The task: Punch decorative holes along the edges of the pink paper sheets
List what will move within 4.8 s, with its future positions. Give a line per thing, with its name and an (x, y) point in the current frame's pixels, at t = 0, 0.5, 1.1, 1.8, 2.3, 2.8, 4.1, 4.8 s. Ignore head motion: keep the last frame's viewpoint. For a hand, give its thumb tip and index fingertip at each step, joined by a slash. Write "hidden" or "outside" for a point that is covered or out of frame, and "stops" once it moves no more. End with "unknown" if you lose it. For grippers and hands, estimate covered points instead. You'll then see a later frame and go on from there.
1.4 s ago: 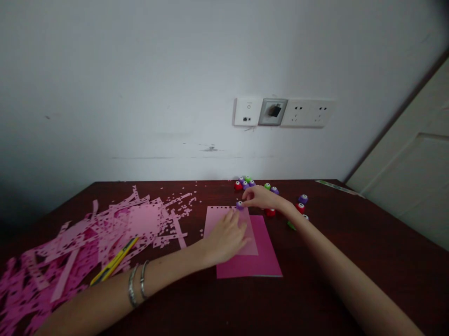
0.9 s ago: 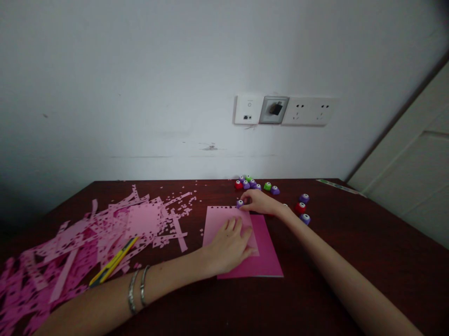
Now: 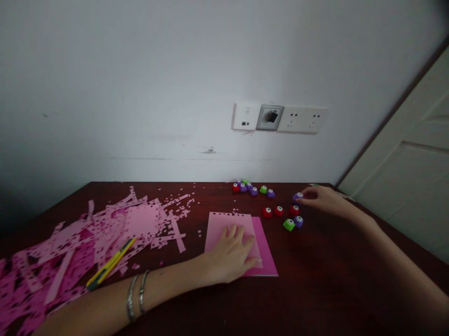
purple craft punch: (299, 197) (316, 219) stops
red craft punch: (235, 188) (235, 188) (235, 188) (235, 186) (235, 197) (237, 206) stops
left hand: (262, 262)/(255, 239) (245, 219)/(243, 209) (227, 186)/(231, 185) (231, 188)/(234, 190) (233, 196)/(234, 191) (237, 210)/(237, 206) (216, 221)/(213, 215) (214, 216)/(213, 215)
right hand: (296, 199)/(299, 200) (314, 219)/(316, 220) (258, 192)/(258, 195) (234, 190)/(239, 189) (235, 198)/(237, 199) (238, 210)/(238, 211) (251, 220)/(251, 218) (250, 215)/(248, 219)

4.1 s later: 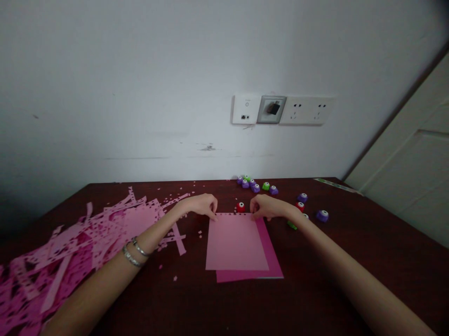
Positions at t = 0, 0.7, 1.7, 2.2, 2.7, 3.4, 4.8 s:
light pink paper sheet: (236, 242) (232, 242) (230, 240) (230, 236) stops
left hand: (217, 221)/(214, 214) (214, 216)/(214, 215) (212, 216)/(211, 214) (211, 212)/(210, 212) (211, 213)/(207, 212) (242, 196)/(231, 205) (248, 208)/(235, 209)
right hand: (253, 219)/(253, 217) (253, 214)/(251, 217) (251, 212)/(247, 215) (249, 208)/(246, 210) (249, 206)/(248, 208) (236, 203)/(250, 210) (235, 207)/(250, 211)

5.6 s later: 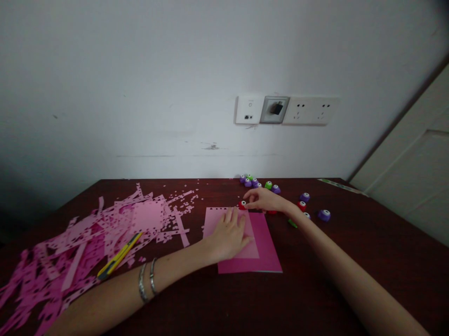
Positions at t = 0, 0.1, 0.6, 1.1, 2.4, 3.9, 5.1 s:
red craft punch: (243, 205) (243, 205) (243, 205) (243, 206) (244, 207) (241, 206) (249, 196)
right hand: (245, 207)/(244, 202) (246, 209)/(242, 200) (245, 208)/(242, 205) (247, 210)/(243, 206) (246, 208)/(251, 212) (244, 208)/(244, 206) (250, 202)/(245, 196)

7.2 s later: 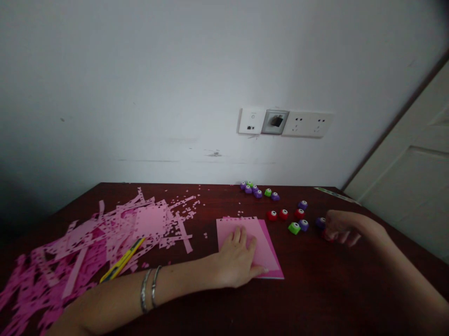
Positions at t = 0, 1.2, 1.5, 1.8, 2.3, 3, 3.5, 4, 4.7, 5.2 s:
purple craft punch: (243, 186) (242, 184) (243, 184) (243, 185) (239, 182) (241, 199) (242, 206) (243, 211) stops
left hand: (269, 269)/(255, 239) (241, 188)/(238, 189) (243, 187)/(241, 189) (243, 188)/(242, 189) (241, 186)/(237, 185) (241, 204)/(243, 199) (242, 211)/(241, 207) (241, 215)/(239, 212) (227, 230)/(225, 220) (225, 225)/(223, 219)

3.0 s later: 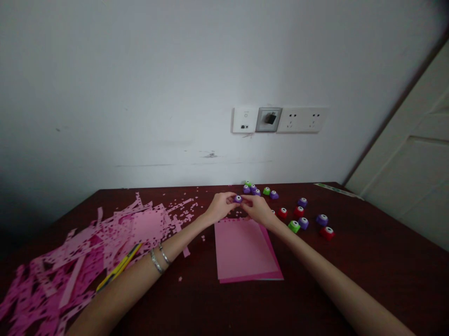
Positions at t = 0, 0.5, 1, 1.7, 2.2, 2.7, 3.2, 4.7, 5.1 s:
light pink paper sheet: (243, 247) (243, 247) (243, 247) (244, 248) (244, 247) (239, 216) (261, 244) (267, 245) (268, 245)
purple craft punch: (238, 200) (239, 206) (241, 211) stops
left hand: (238, 205)/(240, 199) (239, 212)/(239, 208) (239, 216)/(237, 212) (224, 232)/(222, 221) (222, 227)/(221, 220) (221, 204)/(213, 201) (230, 203)/(228, 212) (236, 218)/(235, 222) (236, 218)/(234, 221)
right hand: (241, 205)/(235, 201) (240, 211)/(238, 208) (243, 214)/(240, 212) (258, 225)/(258, 222) (258, 231)/(260, 225) (258, 210)/(257, 209) (254, 209)/(253, 213) (258, 215)/(255, 217) (258, 214)/(256, 216)

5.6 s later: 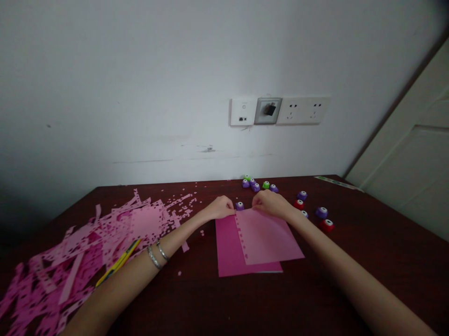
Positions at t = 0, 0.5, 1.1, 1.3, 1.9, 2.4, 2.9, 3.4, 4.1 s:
light pink paper sheet: (267, 237) (264, 230) (263, 229) (263, 228) (264, 231) stops
left hand: (236, 212)/(233, 215) (234, 210)/(231, 213) (230, 205)/(228, 209) (229, 204)/(229, 209) (237, 216)/(228, 213) (237, 214)/(229, 213) (238, 194)/(229, 204) (245, 209)/(234, 213) (244, 206)/(233, 211)
right hand: (257, 206)/(255, 209) (254, 203)/(251, 206) (249, 203)/(239, 198) (247, 208)/(239, 207) (249, 207)/(240, 206) (249, 208)/(240, 207) (239, 200)/(252, 211) (241, 208)/(249, 212) (238, 207)/(251, 210)

